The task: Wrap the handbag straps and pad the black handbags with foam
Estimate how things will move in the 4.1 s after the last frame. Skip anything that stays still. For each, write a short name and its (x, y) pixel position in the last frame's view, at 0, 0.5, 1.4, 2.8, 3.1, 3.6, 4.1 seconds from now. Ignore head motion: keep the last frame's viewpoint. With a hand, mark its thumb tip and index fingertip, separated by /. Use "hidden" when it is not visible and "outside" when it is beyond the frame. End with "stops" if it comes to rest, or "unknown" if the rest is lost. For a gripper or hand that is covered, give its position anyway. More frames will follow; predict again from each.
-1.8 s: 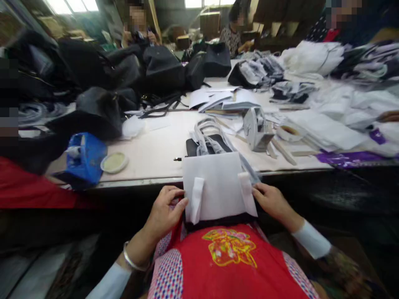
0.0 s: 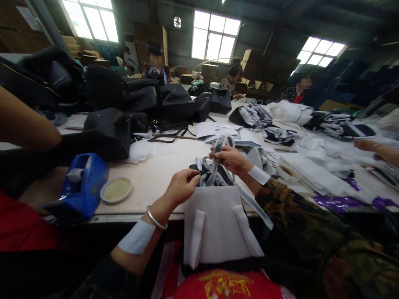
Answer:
black handbag with white foam padding: (217, 218) (229, 234) stops
plastic-wrapped black strap: (219, 149) (225, 147) (237, 158) (230, 175) (235, 176) (225, 154) (205, 163)
left hand: (201, 178)/(202, 176) (219, 163)/(221, 163) (283, 185)/(276, 189) (224, 129)/(227, 136) (212, 137)/(215, 137) (256, 196)/(248, 200) (228, 188)/(228, 193)

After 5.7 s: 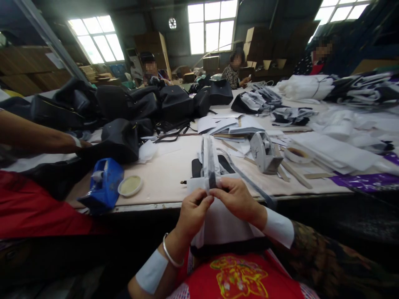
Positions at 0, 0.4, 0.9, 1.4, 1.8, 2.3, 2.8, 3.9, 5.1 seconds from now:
plastic-wrapped black strap: (209, 159) (211, 160) (206, 164) (212, 164) (210, 165) (201, 174) (214, 179) (208, 185) (208, 182)
left hand: (213, 195)/(211, 205) (214, 193)/(216, 201) (214, 203)/(215, 206) (208, 195)/(209, 202) (209, 201)/(212, 208) (209, 202)/(211, 208) (213, 206)/(219, 207) (214, 208)/(215, 208) (211, 186)/(211, 196)
right hand: (210, 190)/(219, 198) (217, 197)/(217, 202) (211, 194)/(217, 200) (213, 203)/(217, 207) (210, 193)/(214, 199) (208, 201)/(215, 207) (213, 195)/(217, 201) (207, 199)/(214, 204) (208, 198)/(209, 202)

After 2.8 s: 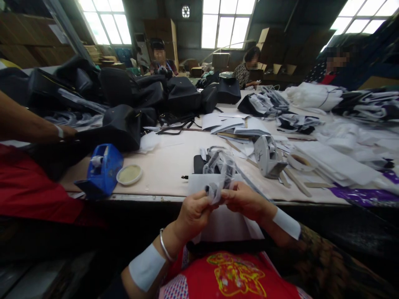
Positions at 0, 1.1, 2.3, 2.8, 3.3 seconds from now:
plastic-wrapped black strap: (219, 177) (213, 183) (212, 179) (218, 185) (218, 191)
left hand: (216, 204)/(222, 206) (218, 207)/(218, 207) (215, 184)/(214, 194) (201, 208)/(198, 207) (205, 234)/(208, 231)
right hand: (219, 193)/(221, 200) (212, 197)/(218, 203) (210, 196)/(211, 200) (217, 196)/(218, 201) (220, 196)/(229, 203)

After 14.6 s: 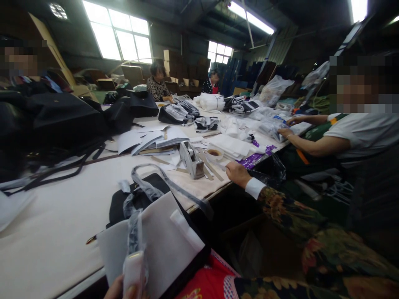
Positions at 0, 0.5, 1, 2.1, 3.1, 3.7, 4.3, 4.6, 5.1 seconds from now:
black handbag with white foam padding: hidden hidden (150, 242) (147, 243) (127, 259) (128, 254) (131, 254) (136, 260) (137, 273)
plastic-wrapped black strap: hidden hidden (134, 234) (127, 241) (117, 254) (119, 250) (122, 249) (122, 251) hidden
tan cardboard strip: (215, 172) (205, 181) (202, 184) (149, 272) (146, 275) (136, 277) (143, 281) (140, 287) (138, 296)
right hand: (227, 170)/(226, 171) (210, 185)/(206, 185) (207, 179)/(206, 183) (160, 268)/(160, 276) (138, 277)/(144, 281) (139, 284)/(151, 287) (135, 285)/(141, 292) (132, 266)/(139, 271) outside

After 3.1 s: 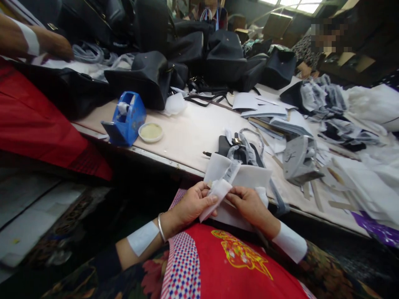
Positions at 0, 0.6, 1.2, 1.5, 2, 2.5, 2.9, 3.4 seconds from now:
black handbag with white foam padding: (236, 181) (235, 178) (237, 181) (237, 186) (237, 194) stops
left hand: (218, 197)/(216, 190) (220, 197)/(218, 195) (222, 198)/(219, 199) (221, 199)/(219, 200) (221, 201)/(219, 199) (220, 199)/(219, 201) (221, 200)/(219, 200) (222, 199)/(220, 207)
right hand: (225, 194)/(224, 199) (226, 199)/(229, 208) (224, 196)/(223, 203) (237, 188)/(234, 193) (203, 176)/(203, 181) (206, 184)/(206, 189) (209, 183)/(203, 185) (206, 186)/(197, 186)

